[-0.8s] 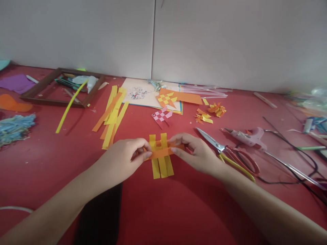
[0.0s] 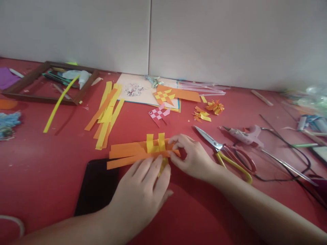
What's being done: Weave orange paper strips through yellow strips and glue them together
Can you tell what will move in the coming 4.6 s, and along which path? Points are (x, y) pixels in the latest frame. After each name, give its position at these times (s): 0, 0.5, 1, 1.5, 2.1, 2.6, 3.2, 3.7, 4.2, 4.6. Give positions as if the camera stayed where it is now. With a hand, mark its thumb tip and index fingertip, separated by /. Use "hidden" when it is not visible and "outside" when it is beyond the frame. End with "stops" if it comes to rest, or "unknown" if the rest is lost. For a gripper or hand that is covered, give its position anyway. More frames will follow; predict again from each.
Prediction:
left hand: (169, 183)/(167, 164) (170, 185)/(164, 165) (170, 184)/(164, 165) (169, 183)/(164, 167) (171, 185)/(166, 167) (172, 186)/(166, 165) (173, 187)/(166, 166) (174, 190)/(170, 172) (173, 188)/(167, 173) (172, 188)/(166, 175)
right hand: (173, 151)/(171, 146) (173, 152)/(171, 147) (175, 152)/(172, 148) (176, 152)/(173, 147) (177, 152)/(173, 148) (177, 150)/(174, 148) (182, 137)/(186, 143) (172, 153)/(173, 153) (175, 162)/(158, 162) (174, 165)/(155, 161)

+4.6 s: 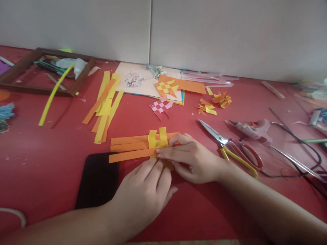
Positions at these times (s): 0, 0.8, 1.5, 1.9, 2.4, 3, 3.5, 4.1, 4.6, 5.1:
left hand: (174, 184)/(168, 170) (173, 183)/(167, 166) (171, 180)/(165, 165) (171, 180)/(166, 166) (170, 180)/(166, 165) (170, 180)/(166, 166) (171, 181)/(166, 166) (171, 179)/(166, 165) (172, 177)/(163, 167) (145, 141)/(149, 125)
right hand: (176, 160)/(156, 156) (178, 161)/(157, 155) (181, 161)/(159, 153) (176, 146)/(169, 129) (183, 148)/(167, 136) (176, 148)/(164, 136) (180, 147)/(165, 150) (168, 151)/(165, 151) (171, 154)/(161, 154) (170, 154)/(164, 156)

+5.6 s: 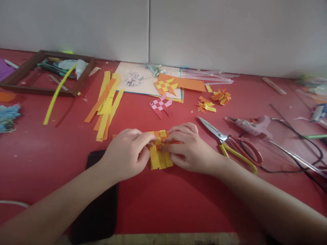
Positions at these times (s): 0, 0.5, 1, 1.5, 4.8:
left hand: (144, 146)/(154, 141) (154, 148)/(151, 150) (153, 148)/(153, 148) (150, 146)/(156, 144) (204, 101)/(204, 99)
right hand: (170, 150)/(161, 151) (169, 150)/(162, 152) (171, 148)/(161, 147) (269, 114)/(255, 110) unknown

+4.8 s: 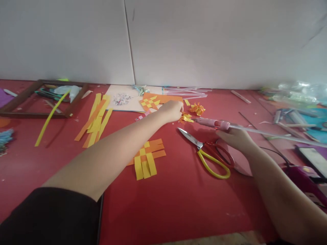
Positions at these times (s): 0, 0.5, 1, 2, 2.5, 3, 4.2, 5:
pink hot glue gun: hidden (216, 123) (222, 122) (221, 127) (228, 125) hidden hidden (187, 171)
yellow paper scrap: (188, 118) (191, 117) (192, 109) (193, 110) (188, 117) (185, 118) stops
left hand: (181, 114)/(182, 112) (189, 119)/(186, 114) (191, 113)/(188, 111) (190, 115)/(188, 112) (188, 113)/(186, 114) (132, 156)/(139, 155) (134, 166)/(141, 161) (136, 152)/(145, 142)

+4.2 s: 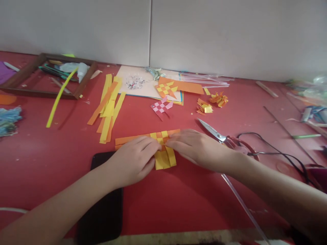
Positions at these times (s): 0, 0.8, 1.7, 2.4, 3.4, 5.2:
orange paper strip: (162, 148) (162, 148) (166, 147) (166, 147) (159, 148) (149, 164)
pink hot glue gun: hidden (219, 166) (219, 166) (219, 166) (219, 166) (202, 151)
left hand: (153, 155)/(161, 151) (156, 141)/(165, 131) (159, 145)/(161, 150) (158, 143)/(160, 146) (157, 144)/(158, 146) (155, 137)/(165, 143)
right hand: (176, 149)/(166, 147) (177, 145)/(169, 141) (171, 138)/(160, 122) (170, 139)/(158, 124) (170, 150)/(171, 153) (202, 150)/(194, 147)

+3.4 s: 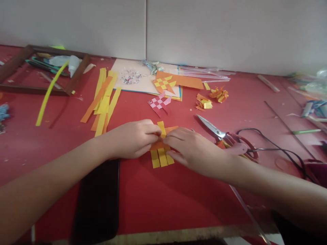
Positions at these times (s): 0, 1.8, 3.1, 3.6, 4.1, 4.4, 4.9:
orange paper strip: (156, 146) (147, 162) (147, 162) (147, 162) (147, 162) (147, 161) (147, 165)
pink hot glue gun: (236, 150) (201, 149) hidden (232, 129) (229, 130) stops
left hand: (155, 141)/(156, 144) (153, 135)/(163, 141) (149, 136)/(161, 143) (151, 135)/(162, 141) stops
right hand: (168, 148)/(169, 151) (201, 148)/(193, 144) unknown

